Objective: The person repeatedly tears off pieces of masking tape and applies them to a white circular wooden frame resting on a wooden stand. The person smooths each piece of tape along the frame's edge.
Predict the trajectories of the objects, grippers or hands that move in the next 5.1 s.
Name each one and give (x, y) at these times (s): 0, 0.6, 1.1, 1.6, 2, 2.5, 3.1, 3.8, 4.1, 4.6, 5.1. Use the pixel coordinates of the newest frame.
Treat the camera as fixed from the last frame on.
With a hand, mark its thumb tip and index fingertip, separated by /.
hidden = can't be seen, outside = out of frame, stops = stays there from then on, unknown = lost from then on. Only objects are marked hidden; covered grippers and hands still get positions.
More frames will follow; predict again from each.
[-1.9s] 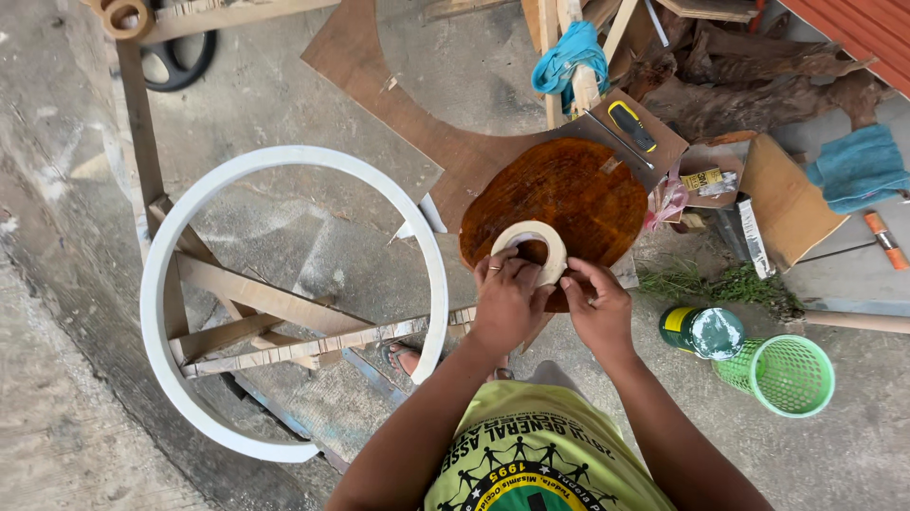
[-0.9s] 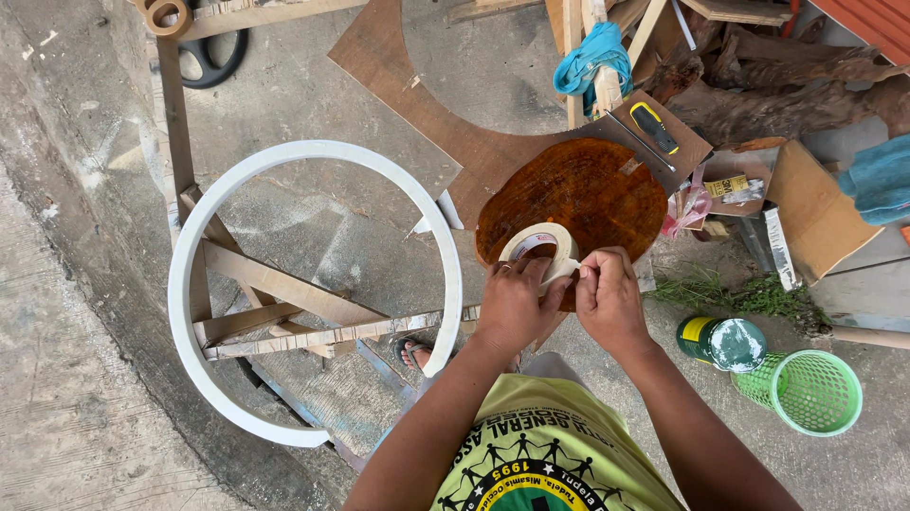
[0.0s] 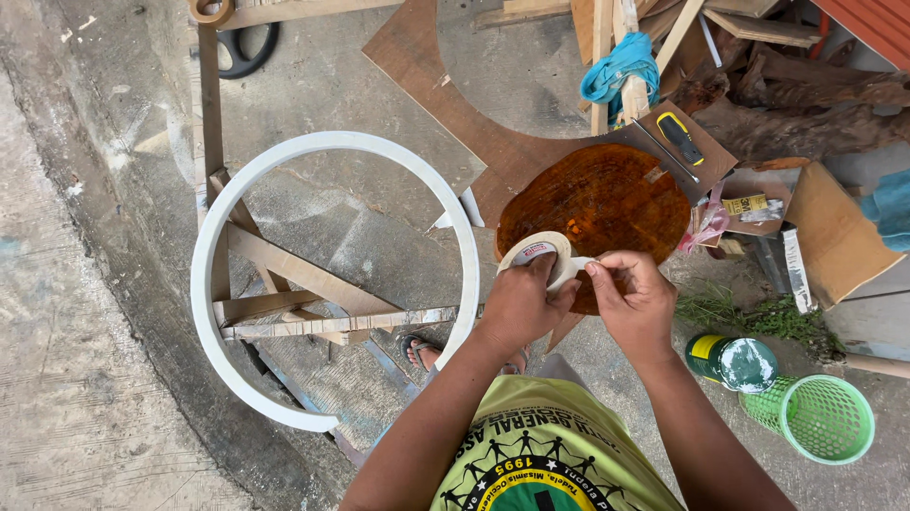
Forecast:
roll of masking tape: (536, 263) (534, 257) (537, 257) (524, 246) (531, 246) (542, 249) (540, 249) (571, 257) (584, 262) stops
small strip of masking tape: (583, 263) (593, 262) (592, 263) (583, 247) (593, 255) (607, 265) (604, 264) (584, 273) (450, 313) (296, 377) (241, 386)
left hand: (575, 288)/(554, 259) (572, 288)/(558, 257) (575, 287)/(561, 256) (566, 273)/(546, 243) (575, 273)/(559, 242) (583, 281)/(569, 248) (582, 277)/(567, 246) (562, 291)/(571, 270) (444, 317)/(444, 317) (290, 388)/(295, 387) (224, 383)/(232, 381)
right hand: (593, 263)/(606, 263) (577, 270)/(601, 246) (586, 265)/(603, 260) (610, 263)/(645, 208) (584, 260)/(582, 239) (597, 258)/(595, 254) (596, 260)/(594, 253) (591, 274)/(587, 265) (457, 308)/(451, 302) (302, 373)/(301, 365) (248, 384)/(247, 377)

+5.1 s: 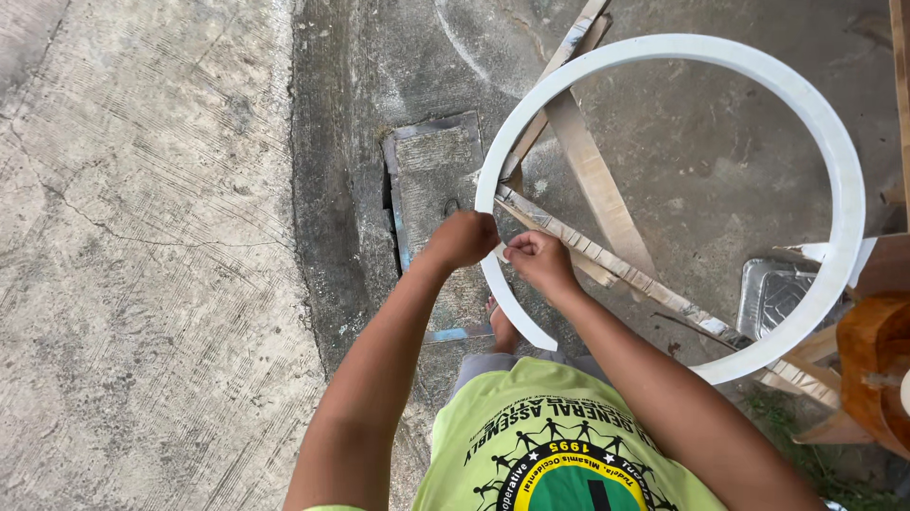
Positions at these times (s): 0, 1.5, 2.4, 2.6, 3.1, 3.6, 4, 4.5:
small strip of masking tape: (502, 250) (488, 250) stops
left hand: (494, 237)/(494, 238) (471, 246)/(467, 237) (490, 265)/(493, 269) (491, 270)/(494, 271) (485, 268)/(488, 270) (492, 266)/(493, 268) stops
right hand: (509, 252)/(509, 245) (504, 255)/(507, 252) (496, 254)/(479, 244) (492, 252)/(479, 243) (488, 242)/(478, 229) (491, 245)/(481, 231) (493, 248)/(481, 236) (492, 250)/(480, 240)

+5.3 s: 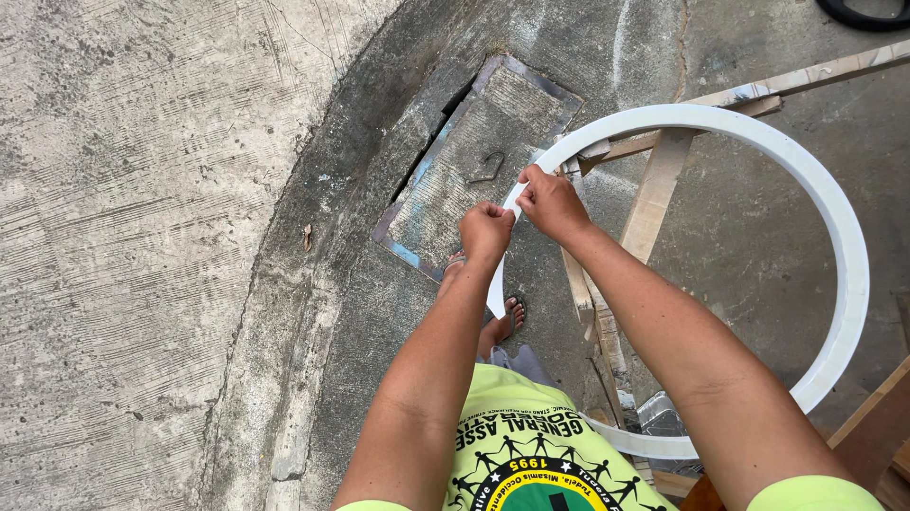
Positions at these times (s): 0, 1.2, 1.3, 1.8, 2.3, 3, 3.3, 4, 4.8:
right hand: (524, 199)/(521, 183) (538, 201)/(540, 196) (539, 200)/(539, 196) (528, 202)/(526, 194) (524, 203)/(524, 202) (528, 194)/(526, 193) (528, 194)/(528, 191) (529, 195)/(530, 197) (527, 196)/(532, 200)

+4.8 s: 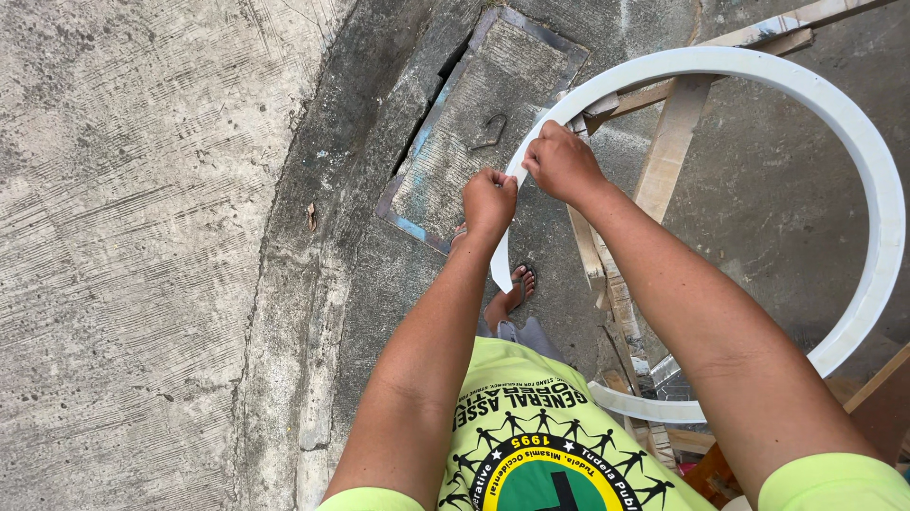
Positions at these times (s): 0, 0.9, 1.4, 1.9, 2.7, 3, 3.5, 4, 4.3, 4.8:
left hand: (514, 181)/(510, 187) (515, 185)/(511, 189) (516, 185)/(510, 189) (517, 184)/(497, 185) (507, 180)/(504, 180) (509, 183)/(506, 183) (538, 164)/(528, 162) (524, 158)/(525, 158) (522, 178)/(523, 167) (525, 189)/(527, 164)
right hand: (529, 159)/(534, 164) (529, 159)/(535, 166) (539, 167)/(554, 157) (520, 162)/(532, 160) (519, 166)/(527, 169) (535, 146)/(534, 155) (552, 178)/(541, 186) (514, 184)/(521, 180) (510, 189)/(517, 188) (525, 218)/(532, 207)

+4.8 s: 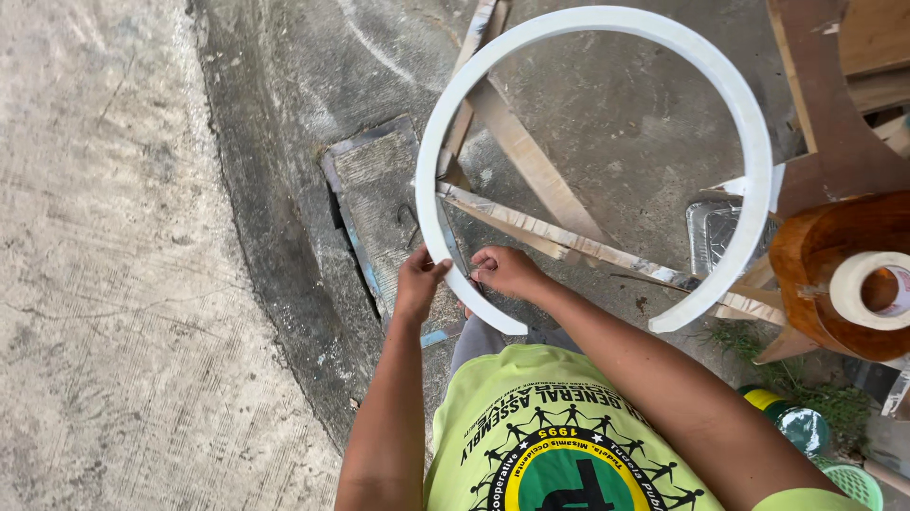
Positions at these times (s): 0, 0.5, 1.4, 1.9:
roll of masking tape: (876, 290) (876, 290) (897, 285) outside
left hand: (455, 260)/(440, 242) (420, 245)/(429, 247) (855, 327)/(904, 301) outside
right hand: (477, 276)/(474, 263) (563, 281)/(557, 269) outside outside

